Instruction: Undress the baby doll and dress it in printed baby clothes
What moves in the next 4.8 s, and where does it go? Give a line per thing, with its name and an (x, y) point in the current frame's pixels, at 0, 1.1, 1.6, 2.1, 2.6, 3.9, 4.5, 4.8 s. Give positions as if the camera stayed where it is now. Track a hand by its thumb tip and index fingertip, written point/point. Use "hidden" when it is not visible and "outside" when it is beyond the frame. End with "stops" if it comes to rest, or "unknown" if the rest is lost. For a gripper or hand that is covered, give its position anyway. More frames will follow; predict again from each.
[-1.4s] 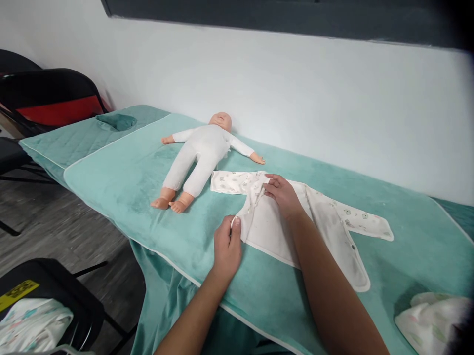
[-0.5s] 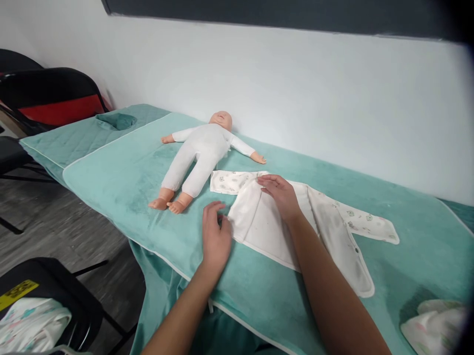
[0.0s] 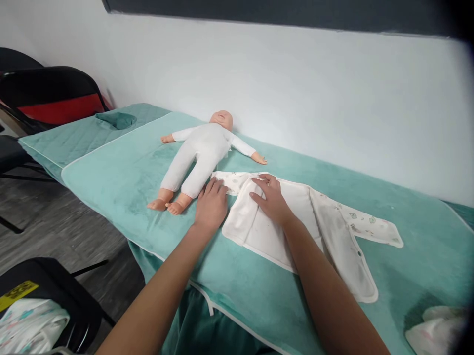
left hand: (224, 195)/(229, 189) (232, 199)/(235, 188) (232, 198)/(235, 189) (236, 207)/(240, 199) (246, 255)/(255, 238) (240, 256)/(250, 249) (176, 181)/(174, 163) (185, 153)/(188, 147)
right hand: (252, 193)/(252, 181) (251, 187)/(256, 176) (257, 179)/(263, 171) (256, 196)/(266, 184) (253, 223)/(257, 205) (284, 265)/(296, 243) (209, 146)/(217, 138) (219, 125)/(225, 132)

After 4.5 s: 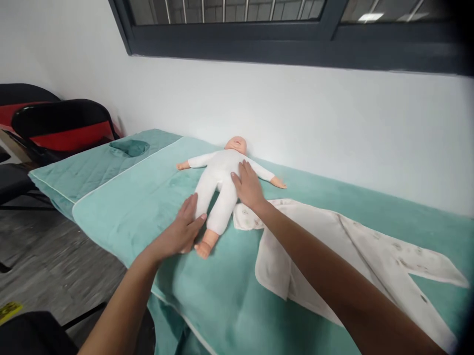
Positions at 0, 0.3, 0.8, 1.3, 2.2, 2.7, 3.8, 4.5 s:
baby doll with white body: (223, 173) (223, 177) (251, 191) (351, 254) (350, 265) (359, 266) (342, 264) (346, 251)
printed baby shirt: (337, 258) (337, 258) (337, 258) (337, 258) (337, 258) (286, 252) (297, 250) (289, 246)
left hand: (205, 214)/(201, 193) (212, 182)/(211, 174) (250, 201)/(250, 186) (391, 283)/(352, 243) (332, 255)/(324, 242) (282, 214)/(282, 217) (293, 215)/(291, 218) (286, 215)/(281, 211)
right hand: (235, 173)/(241, 164) (239, 150)/(243, 155) (266, 154)/(267, 157) (365, 198)/(360, 193) (295, 216)/(290, 210) (313, 212)/(303, 207) (307, 211)/(305, 212) (403, 216)/(389, 216)

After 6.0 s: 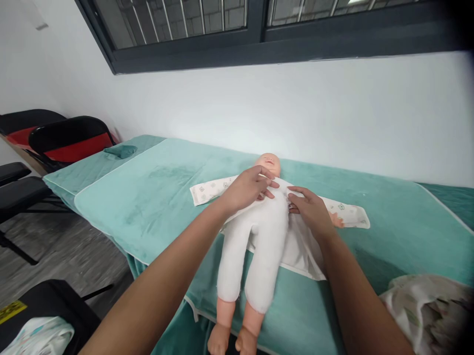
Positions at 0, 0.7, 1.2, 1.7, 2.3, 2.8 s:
printed baby shirt: (296, 237) (250, 210) stops
left hand: (270, 178)/(270, 179) (242, 238)/(240, 247) (203, 193)/(206, 181) (193, 190)/(196, 179) (190, 195)/(197, 181) (192, 194)/(200, 186)
right hand: (288, 194)/(287, 189) (291, 195)/(289, 191) (291, 194)/(289, 192) (267, 176)/(266, 175) (268, 177)/(262, 172) (326, 183)/(325, 185)

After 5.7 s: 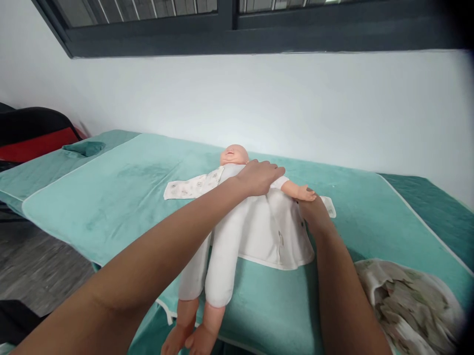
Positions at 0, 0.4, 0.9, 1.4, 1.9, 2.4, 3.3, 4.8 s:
baby doll with white body: (226, 212) (225, 202) (232, 209) (225, 214) (225, 214) (225, 214) (230, 204) (237, 201)
printed baby shirt: (267, 229) (272, 219) (265, 218) (241, 203) (236, 202) (238, 205) (236, 191) (235, 188)
left hand: (264, 180)/(274, 181) (261, 194)/(262, 189) (270, 184)/(275, 186) (233, 165)/(237, 166) (238, 172)/(240, 169) (224, 179)/(230, 176) (213, 188)/(216, 180) (196, 194)/(198, 188)
right hand: (291, 196)/(292, 198) (317, 181)/(313, 186) (274, 205)/(273, 178) (254, 226)/(245, 207) (239, 234)/(237, 235) (255, 219)/(259, 231) (258, 193)/(255, 192) (296, 197)/(291, 191)

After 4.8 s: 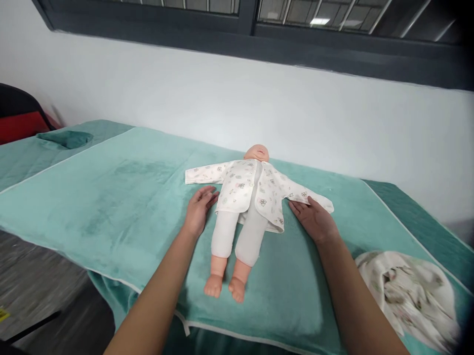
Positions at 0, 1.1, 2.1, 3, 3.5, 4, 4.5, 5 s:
printed baby shirt: (252, 188) (256, 190) (257, 189) (269, 200) stops
printed baby pants: (407, 296) (407, 296) (407, 296) (435, 297) (429, 306) outside outside outside
left hand: (213, 194)/(213, 188) (217, 215)/(218, 213) (217, 216)/(218, 215) (230, 255)/(232, 243) (251, 288)/(261, 268) (258, 277)/(266, 257) (254, 328)/(252, 271) (235, 327)/(228, 288)
right hand: (306, 197)/(301, 192) (286, 227)/(288, 218) (273, 217)/(263, 202) (408, 319)/(434, 297) (403, 338)/(401, 316) outside (260, 324)/(255, 294) (263, 301)/(288, 292)

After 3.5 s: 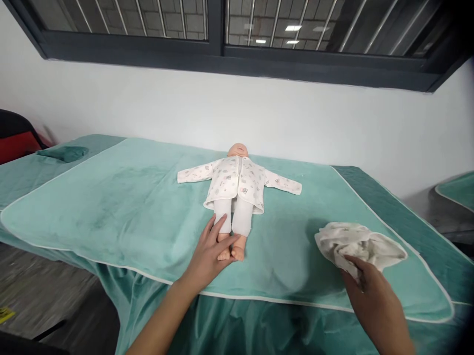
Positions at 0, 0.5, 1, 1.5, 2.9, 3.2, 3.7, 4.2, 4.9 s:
printed baby pants: (359, 247) (280, 293) (246, 296) (207, 271) (218, 296) (236, 304) (237, 260) (234, 260) (234, 280)
left hand: (233, 253)/(239, 237) (238, 245)/(243, 229) (221, 254)/(221, 224) (200, 234)/(198, 221) (262, 280)/(256, 237) (229, 211)/(241, 201) (229, 225)/(236, 208) (233, 243)/(238, 227) (243, 242)/(243, 242)
right hand: (342, 270)/(343, 258) (293, 291)/(290, 277) (223, 247)/(220, 233) (215, 221)/(227, 212) (252, 207)/(236, 216) (234, 281)/(214, 254) (245, 205)/(227, 206) (245, 203)/(228, 201) (254, 235)/(248, 230)

